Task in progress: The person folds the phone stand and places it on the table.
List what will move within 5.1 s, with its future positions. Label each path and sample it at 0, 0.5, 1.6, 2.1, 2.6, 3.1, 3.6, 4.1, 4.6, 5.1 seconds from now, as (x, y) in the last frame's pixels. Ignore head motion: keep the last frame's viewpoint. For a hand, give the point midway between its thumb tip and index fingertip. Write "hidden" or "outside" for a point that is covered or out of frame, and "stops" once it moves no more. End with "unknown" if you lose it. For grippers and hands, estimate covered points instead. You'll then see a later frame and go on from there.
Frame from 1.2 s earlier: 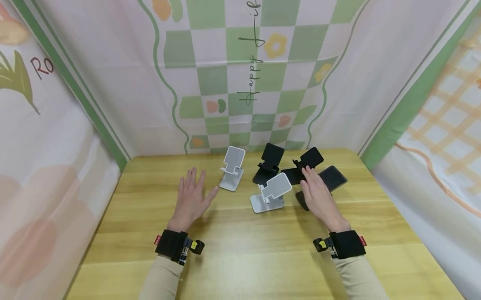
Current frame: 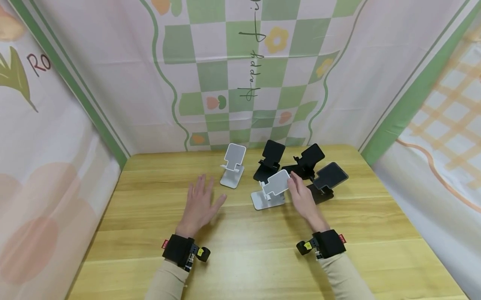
white folding phone stand: (271, 190) (272, 189) (272, 189) (271, 182) (262, 183) (255, 191) (253, 198) stops
right hand: (299, 176) (289, 182) (285, 183) (283, 175) (273, 176) (264, 182) (260, 188) (261, 187) (260, 189) (260, 191)

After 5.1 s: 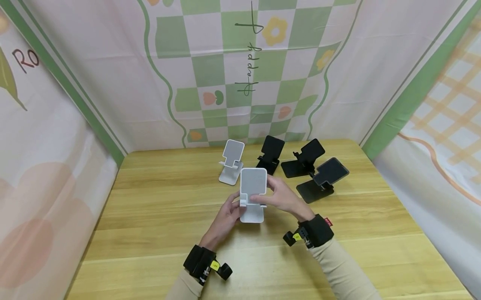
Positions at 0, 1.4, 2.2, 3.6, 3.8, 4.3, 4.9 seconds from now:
white folding phone stand: (253, 195) (252, 199) (253, 200) (250, 202) (249, 202) (248, 204) (245, 204)

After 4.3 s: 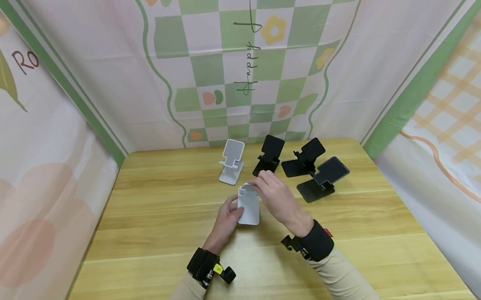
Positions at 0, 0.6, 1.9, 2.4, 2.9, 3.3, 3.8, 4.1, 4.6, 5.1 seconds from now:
right hand: (258, 186) (254, 192) (252, 205) (249, 210) (248, 213) (247, 215) (258, 192) (264, 187) (260, 193) (260, 194)

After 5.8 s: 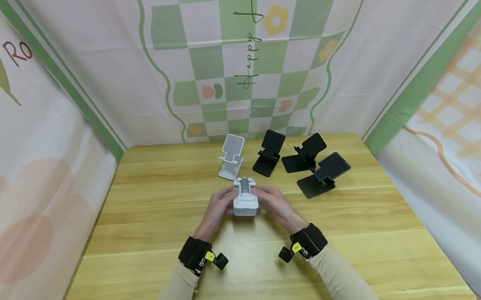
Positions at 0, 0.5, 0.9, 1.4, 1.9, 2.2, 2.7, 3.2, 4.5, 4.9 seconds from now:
white folding phone stand: (245, 197) (244, 198) (244, 198) (244, 199) (244, 199) (244, 199) (241, 201) (223, 206) (205, 212) (204, 213)
left hand: (244, 189) (244, 190) (244, 191) (244, 193) (244, 193) (244, 194) (241, 196) (223, 201) (205, 208) (205, 209)

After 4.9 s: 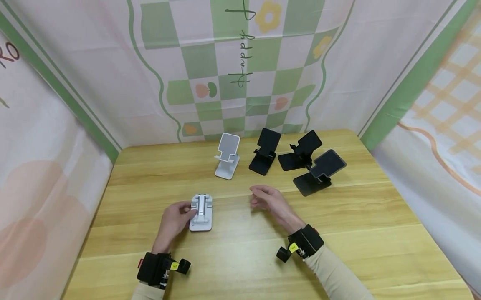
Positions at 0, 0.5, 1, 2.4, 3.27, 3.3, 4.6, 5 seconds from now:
black folding phone stand: (321, 172) (321, 172) (321, 172) (315, 174) (318, 172) (317, 172) (320, 167) (313, 162)
left hand: (201, 209) (200, 209) (198, 206) (196, 200) (197, 200) (197, 200) (212, 196) (221, 197)
right hand: (260, 191) (260, 191) (268, 182) (330, 156) (346, 154) (347, 155) (340, 153) (331, 147)

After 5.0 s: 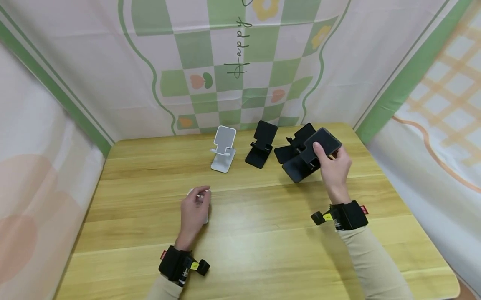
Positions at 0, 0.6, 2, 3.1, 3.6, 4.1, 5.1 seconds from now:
black folding phone stand: (310, 155) (281, 161) (249, 191) stops
left hand: (217, 191) (238, 188) (251, 195) stops
right hand: (329, 141) (295, 149) (255, 176) (254, 181) stops

